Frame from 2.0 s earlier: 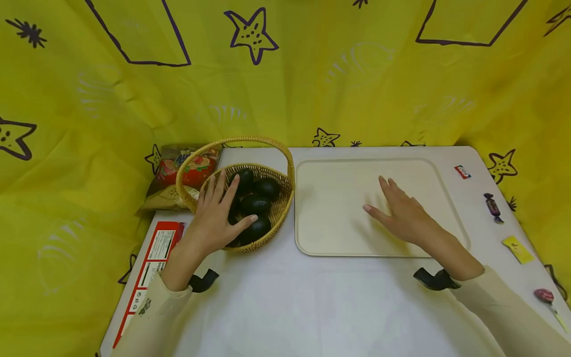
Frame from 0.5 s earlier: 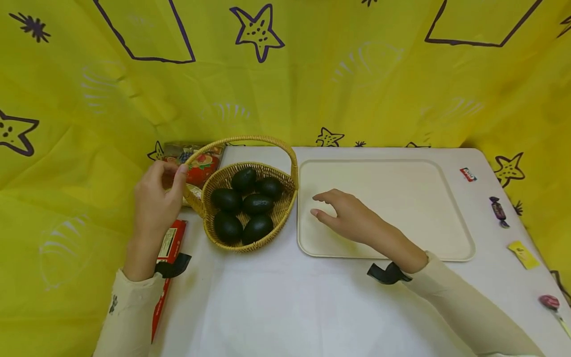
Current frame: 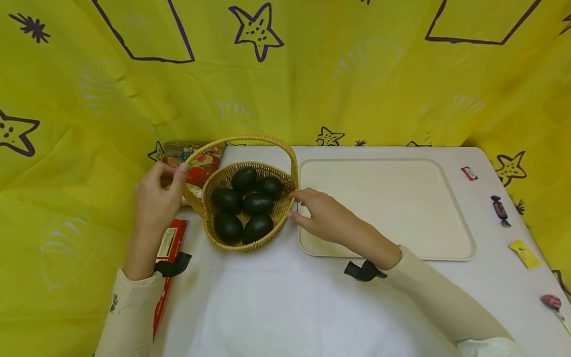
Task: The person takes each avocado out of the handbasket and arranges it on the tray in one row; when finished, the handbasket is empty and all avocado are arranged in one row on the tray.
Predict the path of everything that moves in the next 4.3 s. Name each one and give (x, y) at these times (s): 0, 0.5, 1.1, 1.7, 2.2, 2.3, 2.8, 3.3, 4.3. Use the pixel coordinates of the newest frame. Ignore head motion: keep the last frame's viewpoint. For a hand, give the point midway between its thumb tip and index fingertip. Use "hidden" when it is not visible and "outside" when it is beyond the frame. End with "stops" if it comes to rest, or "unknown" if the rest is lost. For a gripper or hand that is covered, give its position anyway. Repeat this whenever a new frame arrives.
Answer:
dark green avocado: (258, 228) (258, 228) (258, 228) (253, 231) (252, 230) (253, 230) (254, 227) (254, 228) (256, 212)
right hand: (293, 207) (269, 222) (260, 224) (258, 228) (257, 226) (256, 225) (257, 225) (258, 230) (260, 212)

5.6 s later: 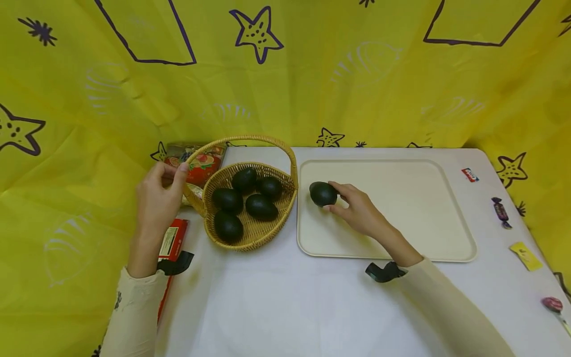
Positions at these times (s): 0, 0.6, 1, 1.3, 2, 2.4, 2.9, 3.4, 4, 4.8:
dark green avocado: (323, 194) (314, 195) (311, 196) (308, 199) stops
right hand: (332, 195) (321, 195) (318, 199) (315, 200) (316, 203) (316, 196) (284, 203) (248, 211) (234, 226) (234, 231)

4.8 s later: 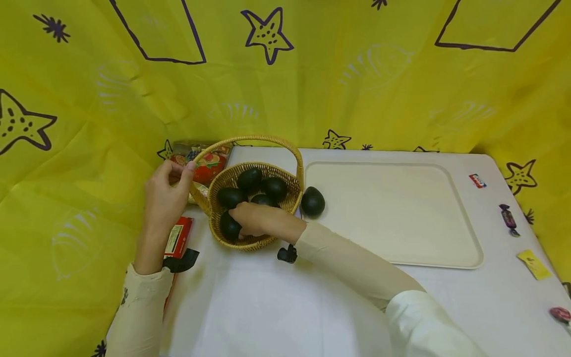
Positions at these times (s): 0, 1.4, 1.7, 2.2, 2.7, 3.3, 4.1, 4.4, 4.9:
dark green avocado: (230, 227) (231, 228) (234, 223) (252, 202) (305, 191) (344, 198) (338, 202) stops
right hand: (239, 231) (236, 230) (236, 220) (260, 201) (312, 194) (351, 199) (345, 203) (343, 203) (343, 199)

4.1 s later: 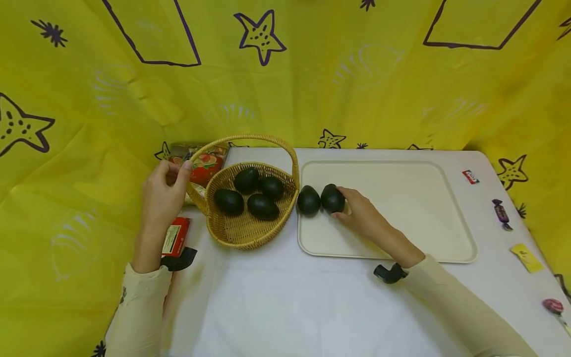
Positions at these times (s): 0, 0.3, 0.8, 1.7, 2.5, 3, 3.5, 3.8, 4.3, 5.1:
right hand: (340, 201) (338, 201) (337, 197) (289, 202) (231, 191) (233, 201) (233, 203) (232, 205) (229, 202) (233, 194)

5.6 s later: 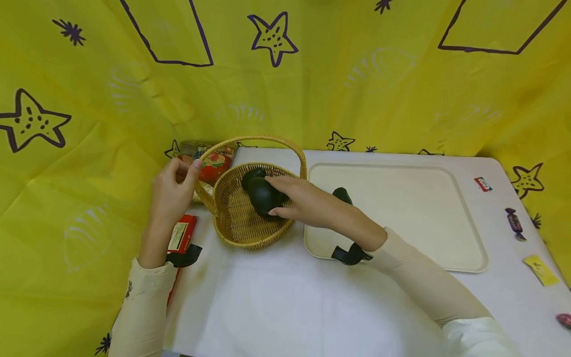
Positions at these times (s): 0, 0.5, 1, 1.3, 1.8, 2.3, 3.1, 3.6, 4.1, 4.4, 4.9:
dark green avocado: (265, 196) (328, 189) (374, 194) (372, 200) (369, 206) stops
right hand: (272, 195) (338, 192) (385, 198) (382, 204) (378, 208) (374, 210) (375, 203) (340, 198) (285, 204) (269, 201) (264, 205)

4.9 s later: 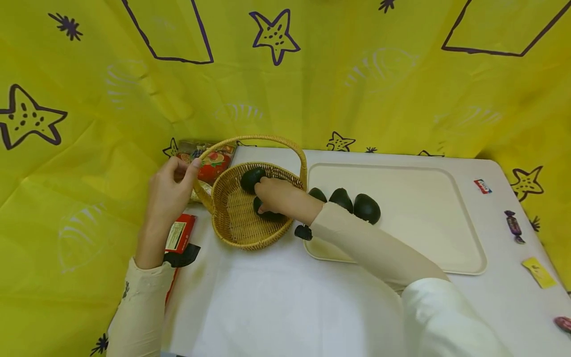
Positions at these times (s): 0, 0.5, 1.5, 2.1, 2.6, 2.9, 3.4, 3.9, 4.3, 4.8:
dark green avocado: (267, 211) (263, 217) (249, 211) (233, 218) (231, 218) (233, 218) (248, 208) (281, 196) (337, 198) (396, 201)
right hand: (263, 205) (252, 204) (256, 208) (239, 219) (238, 222) (239, 221) (251, 207) (292, 196) (345, 201) (406, 204)

